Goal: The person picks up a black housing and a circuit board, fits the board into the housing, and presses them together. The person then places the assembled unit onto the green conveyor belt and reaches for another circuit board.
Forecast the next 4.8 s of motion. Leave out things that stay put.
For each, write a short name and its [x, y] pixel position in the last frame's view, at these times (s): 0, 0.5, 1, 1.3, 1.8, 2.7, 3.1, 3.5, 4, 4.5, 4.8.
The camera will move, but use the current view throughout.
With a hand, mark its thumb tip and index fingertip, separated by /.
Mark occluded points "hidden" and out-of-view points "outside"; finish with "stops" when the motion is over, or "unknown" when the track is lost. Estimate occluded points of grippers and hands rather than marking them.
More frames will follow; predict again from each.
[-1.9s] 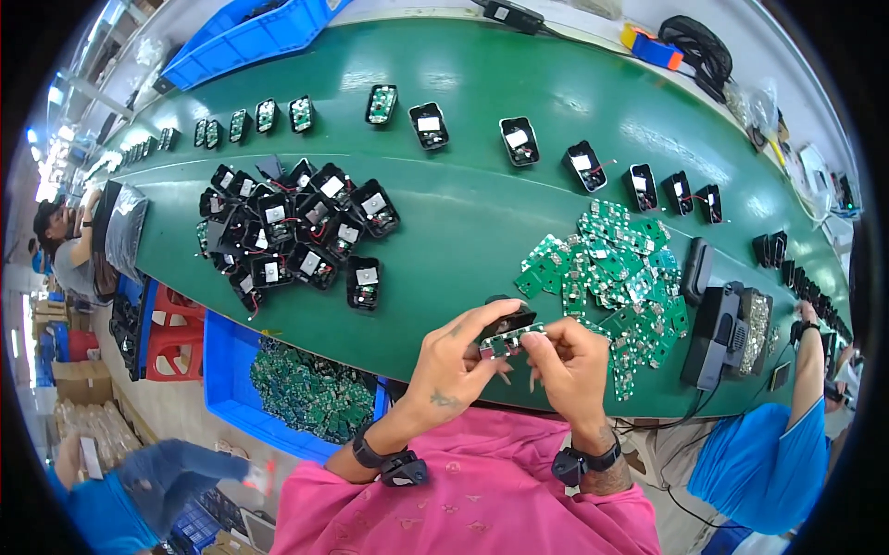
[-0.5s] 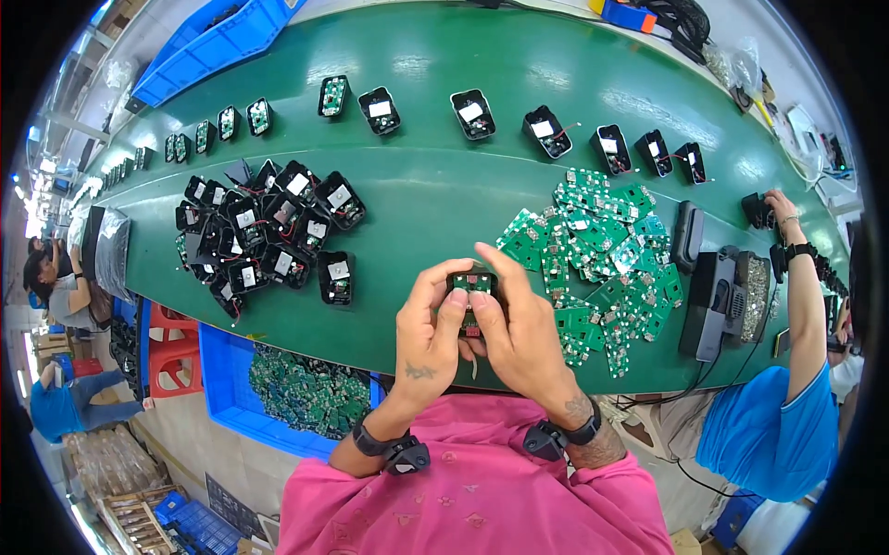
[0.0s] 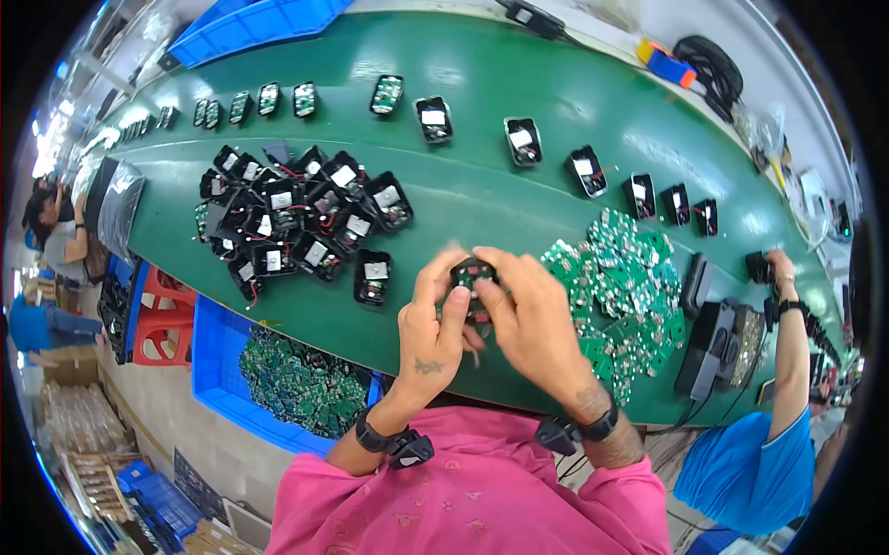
black plastic housing: [472, 289] [407, 171] [362, 97] stops
green circuit board: [472, 286] [406, 169] [361, 95] stops
black plastic housing: [433, 119] [433, 119] [431, 126] [435, 157] [466, 317] [514, 342] [509, 350] [514, 360] [533, 356] [527, 336] [537, 345]
green circuit board: hidden hidden hidden hidden hidden [568, 415] [532, 355] [526, 363] [519, 365] [535, 349] [532, 364]
left hand: [465, 291]/[464, 263] [471, 326]/[474, 307] [469, 327]/[468, 307] [453, 319]/[434, 275] [480, 352]/[492, 314] [523, 352]/[528, 356] [528, 370]/[529, 363] [526, 378]/[541, 339] [528, 374]/[539, 325] [517, 359]/[520, 307] [520, 373]/[541, 320]
right hand: [493, 278]/[487, 249] [363, 94]/[368, 89] [452, 159]/[426, 100] [455, 182]/[441, 136] [577, 369]/[572, 332] [578, 425]/[574, 418] [542, 382]/[546, 365] [537, 385]/[538, 370] [537, 373]/[533, 361] [546, 367]/[548, 367] [539, 380]/[544, 381]

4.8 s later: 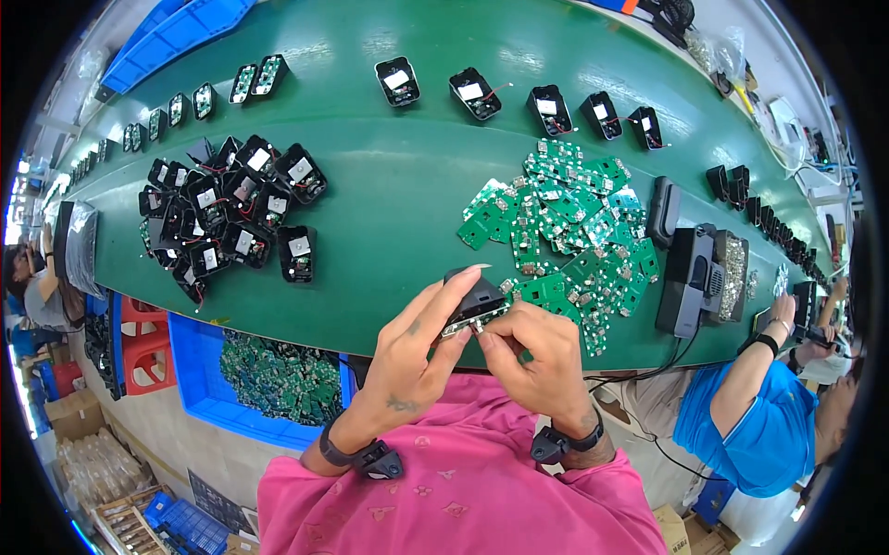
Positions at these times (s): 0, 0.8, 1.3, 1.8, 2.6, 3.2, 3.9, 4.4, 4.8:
black plastic housing: [474, 297] [467, 286] [476, 289] [446, 279] [442, 286] [429, 278] [292, 79] [278, 79] [278, 79]
green circuit board: [475, 319] [485, 298] [489, 308] [470, 324] [441, 286] [429, 275] [292, 77] [276, 78] [276, 78]
black plastic housing: [397, 82] [397, 82] [397, 82] [397, 82] [397, 82] [397, 82] [385, 86] [380, 88] [371, 115]
left hand: [463, 331]/[473, 268] [457, 319]/[473, 264] [485, 321]/[503, 259] [461, 310]/[480, 265] [432, 286]/[430, 258] [420, 277]/[424, 253] [415, 280]/[410, 255] [413, 281]/[413, 262] [401, 283]/[356, 233]
right hand: [488, 336]/[493, 337] [478, 323]/[483, 324] [531, 300]/[531, 297] [507, 305]/[522, 332] [457, 290]/[458, 259] [444, 284]/[435, 244] [316, 73]/[323, 59] [402, 108]/[356, 57] [397, 141]/[365, 90]

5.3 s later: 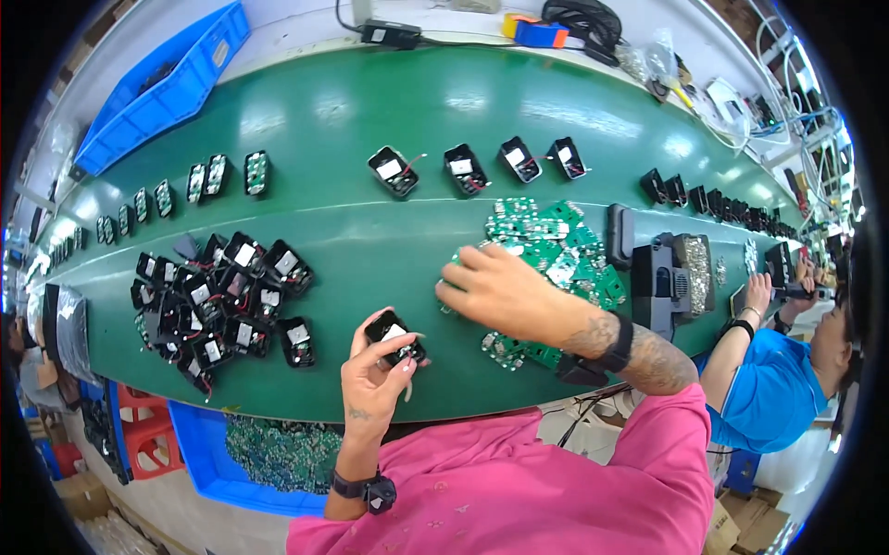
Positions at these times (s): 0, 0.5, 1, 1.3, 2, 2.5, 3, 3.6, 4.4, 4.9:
black plastic housing: [394, 340] [442, 342] [470, 366] [457, 337] [464, 334] [438, 333] [433, 325] [443, 328] [431, 322] [421, 324]
green circuit board: hidden [503, 292] [457, 345] [458, 356] [446, 353] [448, 349] [457, 336] [449, 354] [445, 337] [428, 336]
left hand: [410, 361]/[411, 337] [456, 353]/[467, 350] [485, 352]/[498, 359] [481, 370]/[452, 296] [470, 354]/[461, 305] [441, 355]/[427, 311] [436, 347]/[416, 308] [452, 357]/[439, 321] [440, 343]/[441, 307] [440, 352]/[418, 298]
right hand: [474, 306]/[453, 291] [513, 305]/[503, 283] [494, 359]/[477, 341] [505, 367]/[482, 353] [469, 356]/[463, 345] [460, 364]/[453, 350] [462, 355]/[466, 355] [471, 363]/[477, 361] [460, 347]/[461, 344] [450, 330]/[455, 326]

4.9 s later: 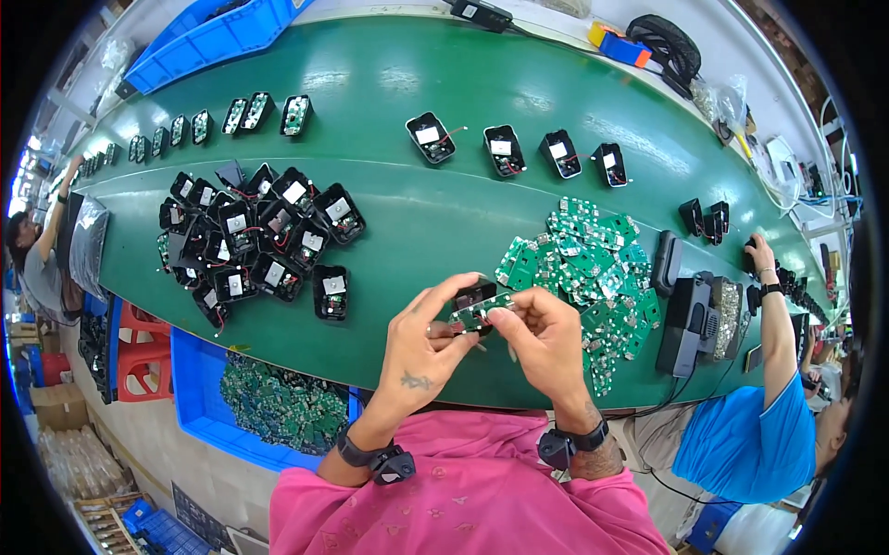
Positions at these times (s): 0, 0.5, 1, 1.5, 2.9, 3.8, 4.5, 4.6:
black plastic housing: [474, 301] [481, 300] [473, 305] [464, 308] [348, 114] stops
green circuit board: [483, 314] [477, 336] [476, 321] [464, 308] [348, 112] stops
black plastic housing: [431, 137] [431, 137] [431, 137] [431, 137] [420, 253] [435, 318] [483, 321] [482, 318]
green circuit board: hidden hidden hidden hidden hidden [556, 241] [491, 330] [492, 329]
left hand: [479, 334]/[470, 275] [472, 329]/[481, 282] [457, 321]/[460, 272] [459, 306]/[461, 278] [459, 324]/[398, 266] [471, 337]/[469, 313] [490, 351]/[475, 293] [494, 355]/[469, 278]
right hand: [494, 315]/[500, 312] [485, 324]/[492, 333] [484, 319]/[498, 330] [476, 308]/[470, 265] [428, 271]/[436, 215] [578, 253]/[574, 248] [515, 332]/[509, 323] [515, 332]/[509, 323]

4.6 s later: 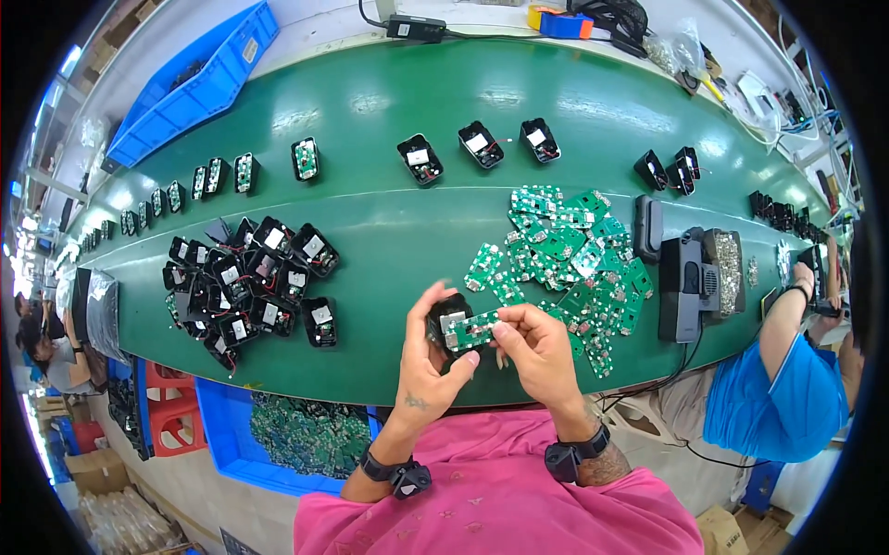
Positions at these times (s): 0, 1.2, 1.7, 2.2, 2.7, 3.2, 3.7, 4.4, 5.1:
black plastic housing: [450, 322] [466, 319] [469, 322] [466, 320] [463, 322] [472, 327] [480, 329] [473, 330] [461, 327]
green circuit board: [474, 330] [474, 329] [478, 342] [476, 338] [476, 338] [479, 342] [484, 345] [488, 345] [475, 350]
left hand: [478, 355]/[440, 286] [471, 343]/[457, 298] [471, 357]/[474, 309] [471, 351]/[465, 303] [469, 350]/[464, 305] [479, 353]/[475, 310] [485, 355]/[481, 310] [485, 357]/[479, 311] [459, 364]/[470, 316]
right hand: [497, 330]/[490, 321] [495, 341]/[500, 341] [492, 356]/[496, 357] [490, 347]/[494, 343] [488, 348]/[490, 344] [491, 346]/[495, 335] [504, 340]/[504, 334] [506, 340]/[508, 332] [486, 365]/[494, 365]

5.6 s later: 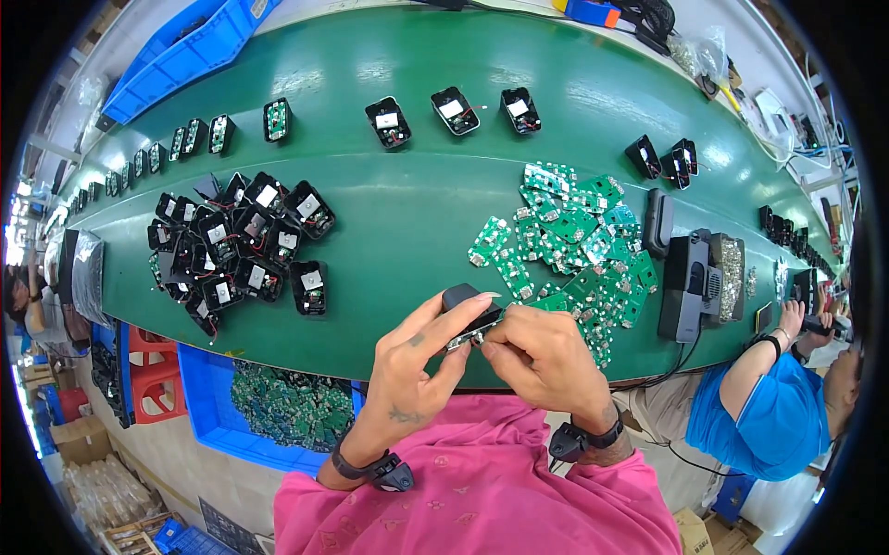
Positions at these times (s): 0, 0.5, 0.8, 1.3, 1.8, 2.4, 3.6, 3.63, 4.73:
black plastic housing: [469, 308] [453, 298] [450, 302] [457, 306] [453, 305] [450, 299] [371, 209] [356, 183] [300, 116]
green circuit board: [475, 332] [462, 312] [455, 318] [465, 324] [473, 326] [449, 315] [375, 205] [359, 179] [300, 115]
black plastic housing: [388, 123] [388, 123] [388, 123] [388, 123] [388, 123] [388, 123] [388, 123] [388, 123] [375, 183]
left hand: [462, 348]/[484, 296] [458, 325]/[459, 278] [463, 338]/[456, 280] [468, 357]/[471, 287] [457, 332]/[460, 280] [433, 324]/[433, 270] [387, 282]/[371, 252] [393, 291]/[373, 258] [417, 301]/[366, 260]
right hand: [489, 348]/[498, 347] [477, 324]/[485, 321] [482, 317]/[483, 312] [497, 314]/[502, 321] [489, 322]/[504, 335] [458, 314]/[474, 325] [385, 199]/[378, 169] [367, 173]/[363, 147] [376, 205]/[364, 153]

